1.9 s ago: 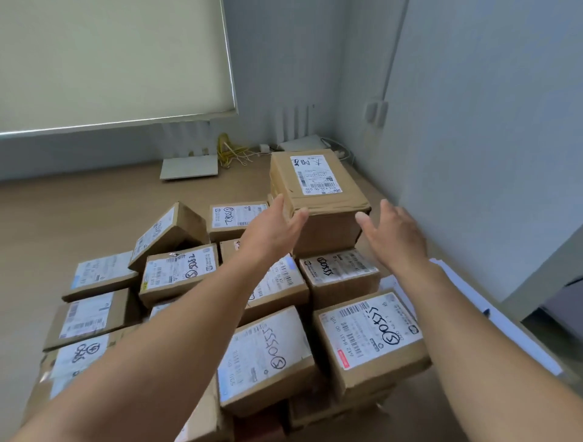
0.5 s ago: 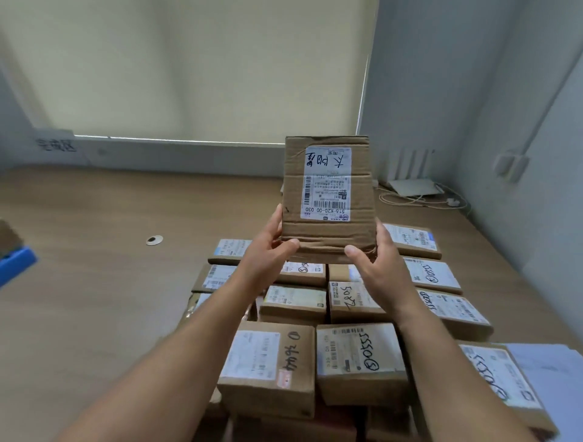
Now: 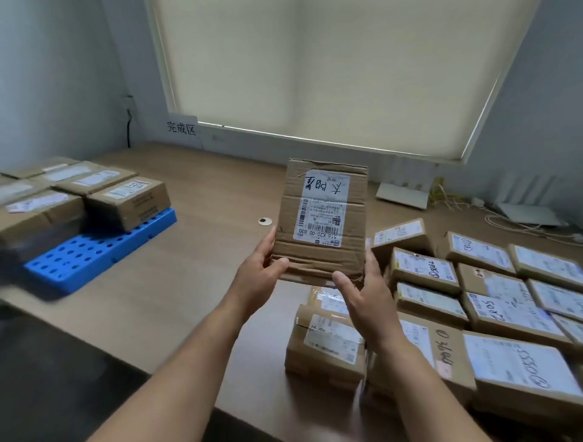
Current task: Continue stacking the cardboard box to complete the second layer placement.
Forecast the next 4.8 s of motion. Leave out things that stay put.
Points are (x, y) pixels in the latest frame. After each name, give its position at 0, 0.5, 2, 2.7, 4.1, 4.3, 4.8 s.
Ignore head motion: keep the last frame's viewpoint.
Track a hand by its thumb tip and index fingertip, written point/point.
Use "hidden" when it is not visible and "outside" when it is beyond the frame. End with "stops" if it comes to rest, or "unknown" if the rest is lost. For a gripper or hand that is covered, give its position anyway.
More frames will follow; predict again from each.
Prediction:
large creased cardboard box with white label: (322, 221) (177, 248) (60, 234) (56, 226) (61, 220) stops
left hand: (284, 259)/(280, 222) (123, 287)/(123, 253) (9, 234)/(24, 225) outside/(13, 216) (65, 185)/(76, 177) (84, 184)/(96, 177) (76, 176)/(91, 172)
right hand: (330, 269)/(357, 239) (175, 296)/(197, 262) (27, 248)/(63, 237) (31, 241)/(59, 233) (101, 205)/(125, 204) (113, 195)/(126, 196) (99, 178)/(115, 175)

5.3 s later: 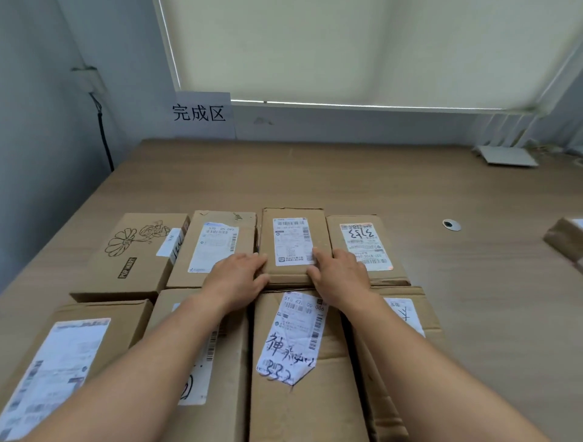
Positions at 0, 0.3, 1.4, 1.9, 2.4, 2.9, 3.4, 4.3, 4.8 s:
large creased cardboard box with white label: (405, 333) (405, 333) (405, 333) (405, 333) (405, 333) (413, 369) (404, 360) (411, 373) (417, 390)
long cardboard box with red-marked label: (59, 369) (59, 369) (59, 369) (59, 369) (59, 369) (60, 386) (54, 417) (54, 435) (54, 435)
left hand: (269, 269)/(267, 254) (278, 268)/(273, 252) (153, 254)/(139, 236) (181, 281)/(165, 247) (124, 344)/(102, 311) (107, 417)/(79, 384) outside/(91, 391) outside/(95, 382) (378, 438)/(378, 369)
right hand: (311, 263)/(313, 251) (320, 264)/(323, 250) (236, 264)/(240, 259) (219, 301)/(227, 257) (303, 291)/(317, 246) (434, 362)/(454, 353) (425, 357)/(436, 345) (430, 366)/(442, 355) (428, 369)/(439, 355)

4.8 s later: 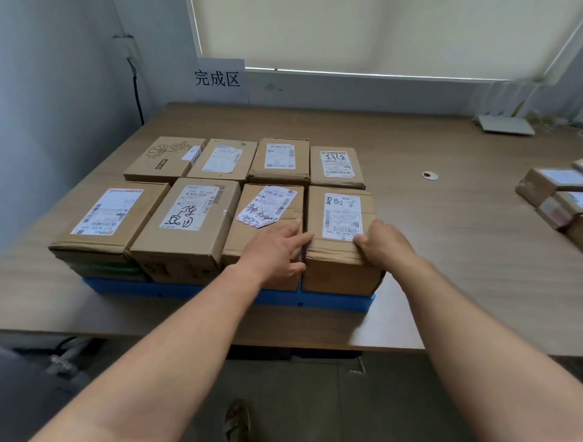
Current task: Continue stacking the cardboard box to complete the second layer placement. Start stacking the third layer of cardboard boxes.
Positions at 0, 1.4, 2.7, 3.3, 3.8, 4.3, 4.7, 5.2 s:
large creased cardboard box with white label: (341, 235) (346, 221) stops
left hand: (308, 259)/(315, 220) (432, 245)/(416, 201) outside outside outside outside outside outside
right hand: (357, 234)/(371, 231) (440, 254)/(464, 234) outside outside outside outside outside outside

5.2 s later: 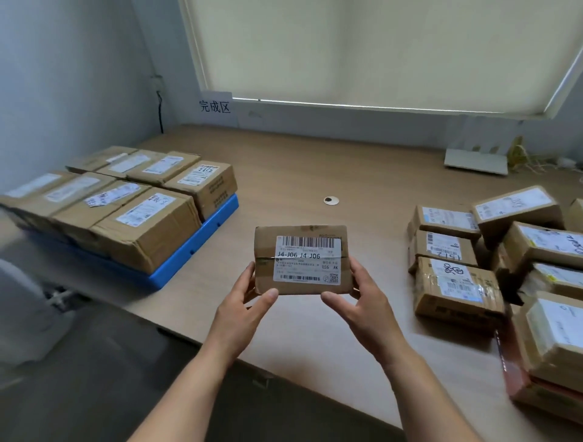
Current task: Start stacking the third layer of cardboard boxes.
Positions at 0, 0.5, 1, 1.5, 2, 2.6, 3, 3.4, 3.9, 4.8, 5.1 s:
small cardboard box with J4-J06 label: (302, 260) (147, 225) (33, 223) (20, 174) (67, 142) (91, 126) (102, 136) (111, 140) (108, 138) (87, 135) (87, 135)
left hand: (277, 286)/(258, 253) (98, 252)/(101, 231) outside outside (37, 150)/(39, 137) (71, 138)/(76, 119) (82, 146)/(90, 129) (89, 151)/(99, 145) (87, 150)/(97, 142) (44, 163)/(70, 155) (49, 190)/(82, 176)
right hand: (321, 294)/(336, 252) (146, 258)/(183, 216) (25, 251)/(64, 211) (25, 190)/(52, 162) (60, 150)/(94, 137) (88, 132)/(105, 118) (104, 147)/(120, 135) (115, 157)/(123, 161) (115, 157)/(125, 159) (85, 179)/(88, 168) (88, 205)/(96, 191)

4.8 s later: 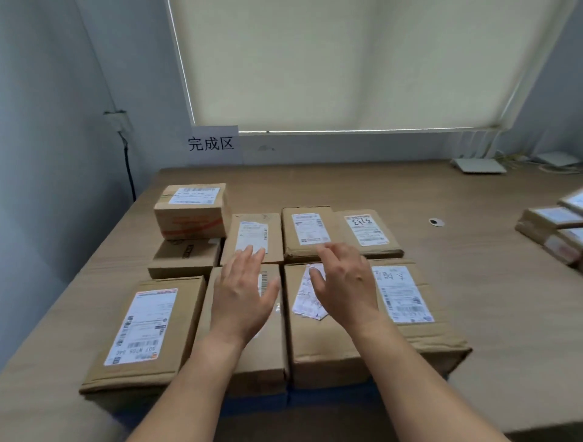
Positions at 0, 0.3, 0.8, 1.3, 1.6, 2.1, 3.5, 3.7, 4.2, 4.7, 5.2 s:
small heavily taped cardboard box: hidden outside outside outside outside outside outside outside outside outside (579, 319)
left hand: (277, 276)/(260, 251) (403, 319)/(372, 277) outside outside outside outside outside outside outside outside outside/(564, 345)
right hand: (316, 279)/(319, 261) (421, 317)/(429, 292) outside outside outside outside outside outside outside outside outside

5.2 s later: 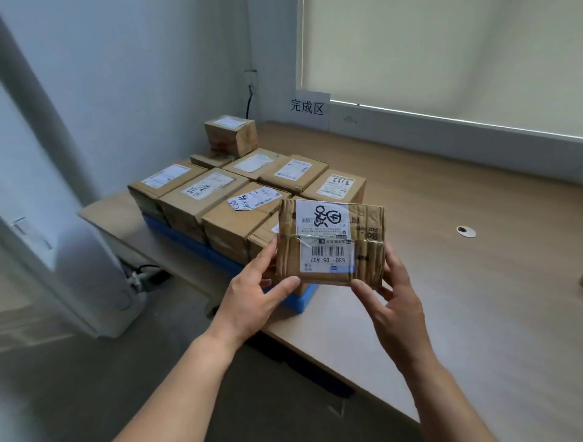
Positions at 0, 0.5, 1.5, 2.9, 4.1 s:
small heavily taped cardboard box: (331, 242) (253, 196) (206, 144) (199, 144) (199, 144)
left hand: (295, 277)/(277, 230) (221, 221)/(207, 189) (183, 150)/(181, 132) (163, 158)/(168, 151) (166, 169)/(173, 171)
right hand: (352, 282)/(378, 238) (267, 225)/(287, 193) (213, 158)/(228, 142) (169, 167)/(199, 152) (150, 188)/(180, 168)

